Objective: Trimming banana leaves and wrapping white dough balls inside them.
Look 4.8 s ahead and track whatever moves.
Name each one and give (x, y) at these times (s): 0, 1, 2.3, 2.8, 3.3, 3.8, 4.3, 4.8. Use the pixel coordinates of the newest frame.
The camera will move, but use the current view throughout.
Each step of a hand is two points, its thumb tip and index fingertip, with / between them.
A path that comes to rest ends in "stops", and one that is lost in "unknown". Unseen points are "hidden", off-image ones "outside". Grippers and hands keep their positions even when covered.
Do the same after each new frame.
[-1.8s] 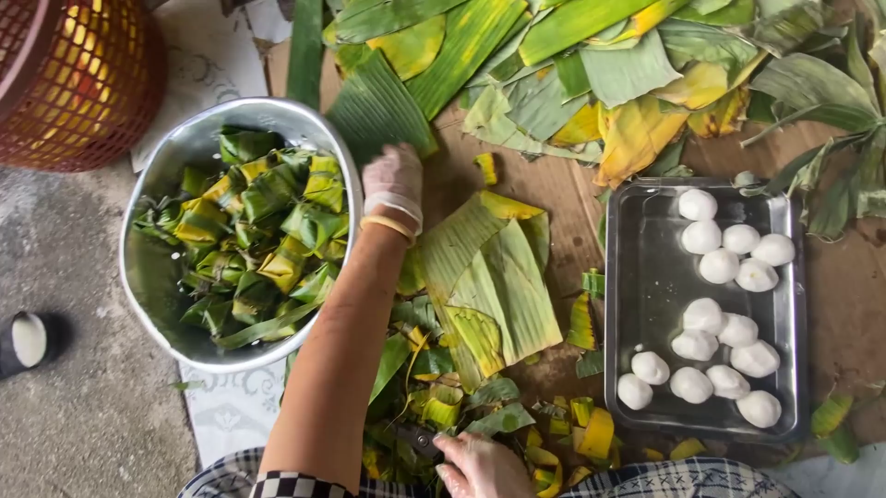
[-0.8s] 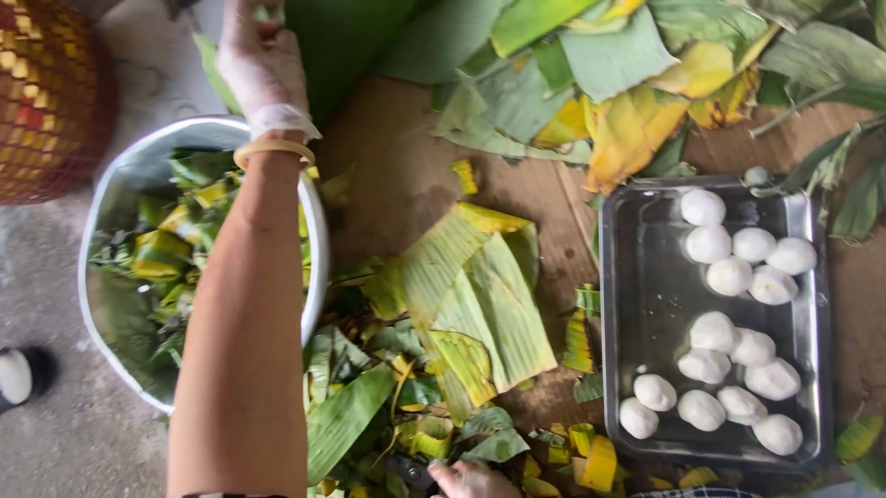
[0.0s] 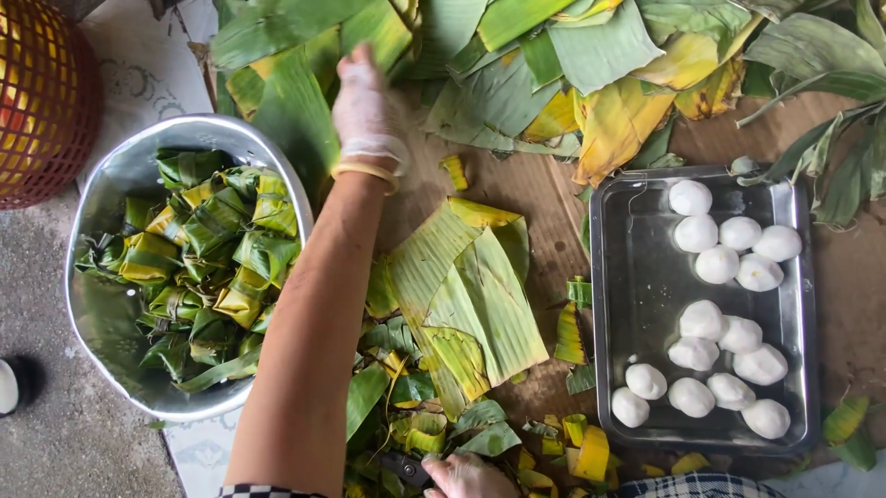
green banana leaf wrapper: (501, 94) (517, 99) outside outside outside outside outside outside
bunch of dark green banana leaves: (316, 76) (346, 111) (346, 111) (346, 111) (346, 111) (346, 111) hidden hidden
left hand: (377, 92)/(377, 62) (529, 117)/(524, 121) unknown
right hand: (435, 493)/(433, 473) (434, 494)/(432, 471) outside outside outside outside outside outside

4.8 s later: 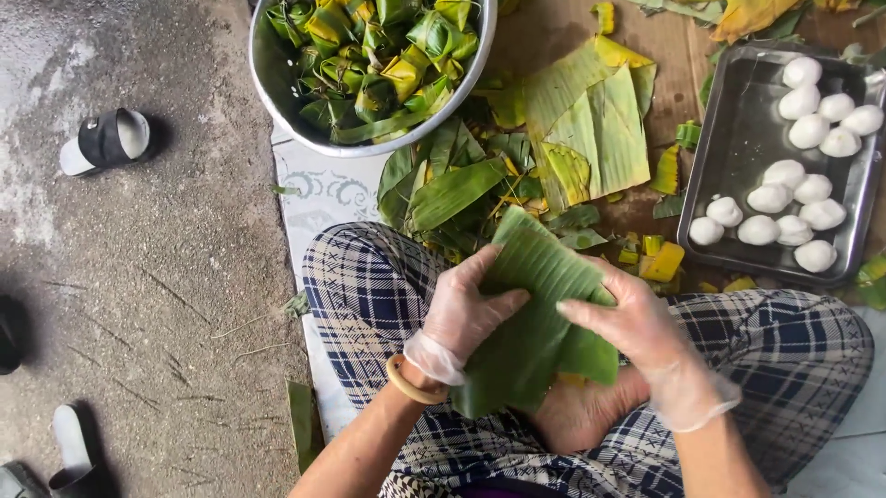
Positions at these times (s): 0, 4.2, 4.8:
green banana leaf wrapper: (533, 315) (481, 336) (595, 272)
left hand: (537, 304)/(513, 240) (450, 324)/(459, 300) (583, 274)/(582, 225)
right hand: (570, 304)/(556, 286) (571, 339)/(572, 314) (613, 248)/(628, 249)

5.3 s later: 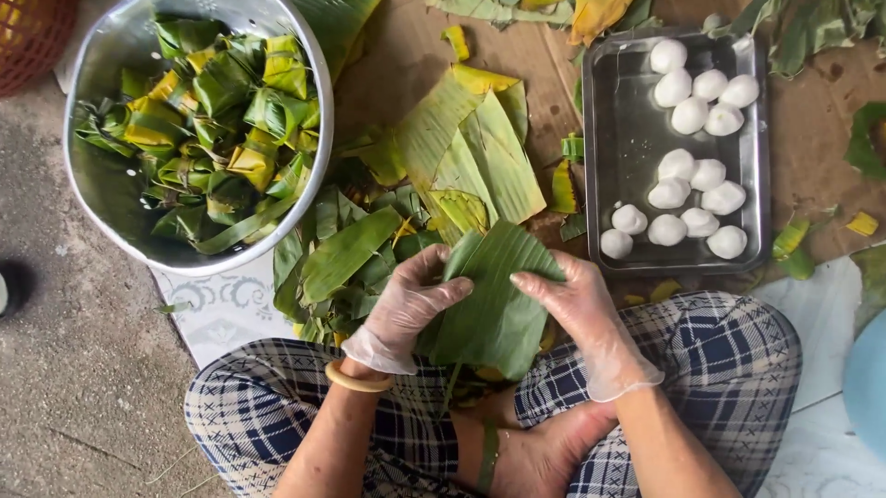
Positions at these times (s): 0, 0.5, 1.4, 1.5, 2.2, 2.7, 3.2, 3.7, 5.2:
green banana leaf wrapper: (496, 302) (397, 234) (454, 254) (455, 255) (488, 234) (486, 237) (493, 234) (502, 234) (470, 266)
white dough ball: (629, 219) (610, 214) (628, 149) (635, 148) (616, 156) (633, 139) (565, 200) (515, 248) hidden
left hand: (481, 297)/(468, 272) (401, 263)/(385, 241) (442, 277)/(441, 255) (444, 277)/(444, 256) (470, 254)/(478, 228) (472, 258)/(482, 229) (476, 254)/(476, 246) (495, 258)/(491, 209) (467, 261)/(470, 233)
right hand: (513, 282)/(518, 275) (614, 229)/(590, 208) (629, 165)/(633, 116) (625, 165)/(634, 120) (611, 174)/(615, 131) (636, 151)/(626, 126) (558, 213)/(563, 178) (512, 274)/(511, 238) (521, 312)/(491, 257)

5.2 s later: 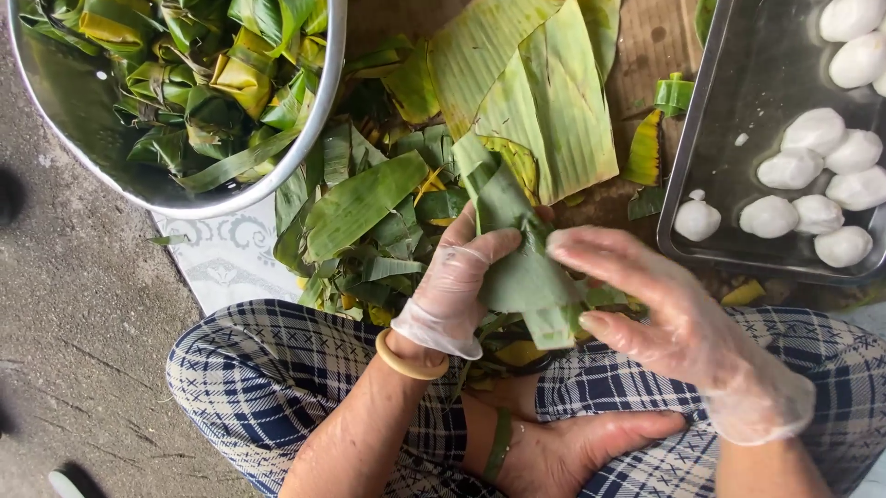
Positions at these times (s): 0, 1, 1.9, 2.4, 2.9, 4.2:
green banana leaf wrapper: (515, 249) (563, 254) (551, 279) (551, 278) (550, 275) (523, 267)
left hand: (513, 243)/(521, 204) (548, 339)/(576, 211) (535, 284)/(555, 277) (527, 320)/(554, 254) (541, 315)/(547, 240) (526, 285)/(531, 243)
right hand: (576, 319)/(549, 249) (567, 300)/(571, 271) (556, 287)/(560, 291) (538, 315)/(555, 266) (559, 305)/(559, 271) (536, 278)/(559, 245)

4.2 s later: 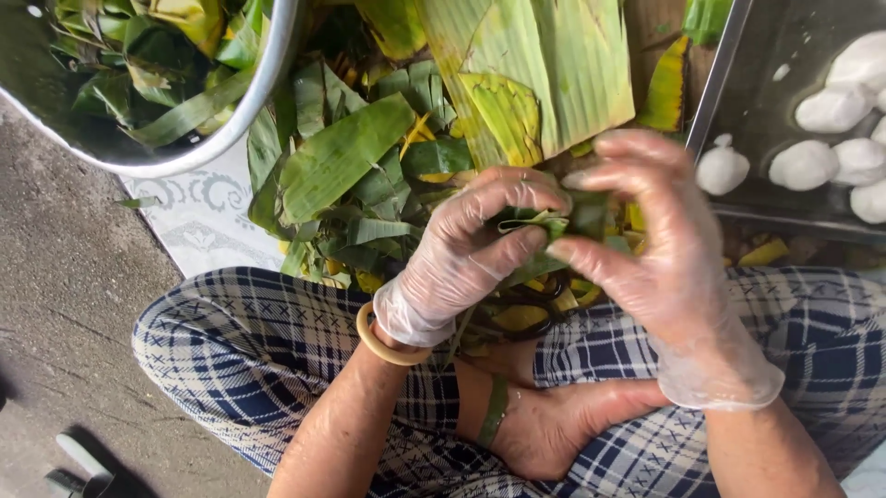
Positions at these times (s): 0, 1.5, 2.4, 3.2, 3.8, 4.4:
green banana leaf wrapper: (543, 228) (513, 60) (472, 108) hidden hidden hidden
layered yellow-green banana leaves: (533, 76) (561, 7) (485, 20) (383, 62) (408, 9) outside
left hand: (546, 249)/(555, 201) (463, 109)/(472, 78) (472, 106)/(478, 78) (444, 62)/(461, 17) (463, 67)/(453, 52) (121, 144)/(58, 85)
right hand: (555, 241)/(586, 203) (516, 78)/(540, 45) (501, 115)/outside (480, 162)/(482, 52) (478, 146)/(473, 105) (457, 126)/(456, 108)

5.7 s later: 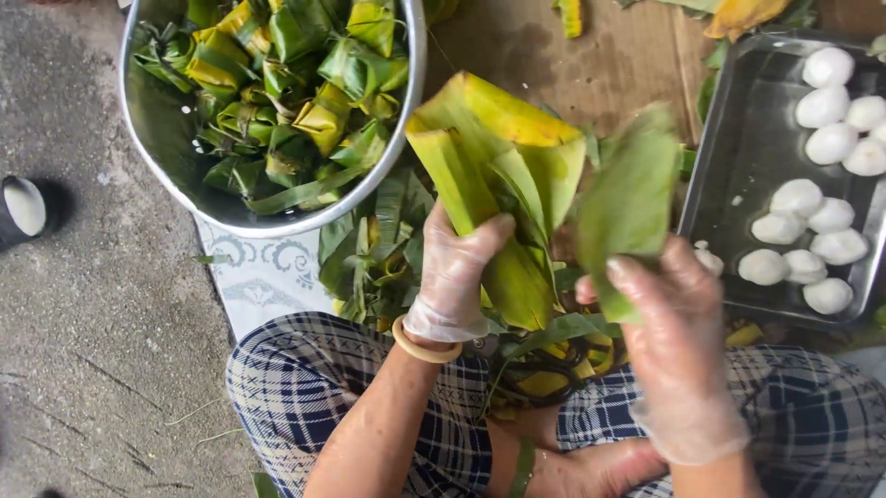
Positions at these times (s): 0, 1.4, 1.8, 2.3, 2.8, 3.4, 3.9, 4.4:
green banana leaf wrapper: hidden (487, 194) (487, 195) (478, 197) (479, 197) (505, 209) (527, 219) hidden
layered yellow-green banana leaves: (498, 180) (472, 193) (470, 194) (469, 201) (471, 204) (466, 195) (512, 201) (485, 191)
oblong green banana leaf piece: (627, 208) (533, 185) (536, 185) (532, 189) (528, 189) (533, 194) (568, 225) (547, 245)
left hand: (502, 226)/(495, 191) (497, 224)/(485, 200) (493, 222)/(481, 199) (483, 220)/(475, 200) (484, 218)/(476, 201) (497, 222)/(485, 196) (529, 242)/(522, 222) (528, 229)/(511, 208)
right hand: (613, 267)/(614, 236) (558, 271)/(567, 229) (572, 275)/(581, 255) (579, 266)/(605, 218) (578, 268)/(576, 250) (584, 288)/(575, 264) (546, 269)/(549, 256) (532, 273)/(540, 247)

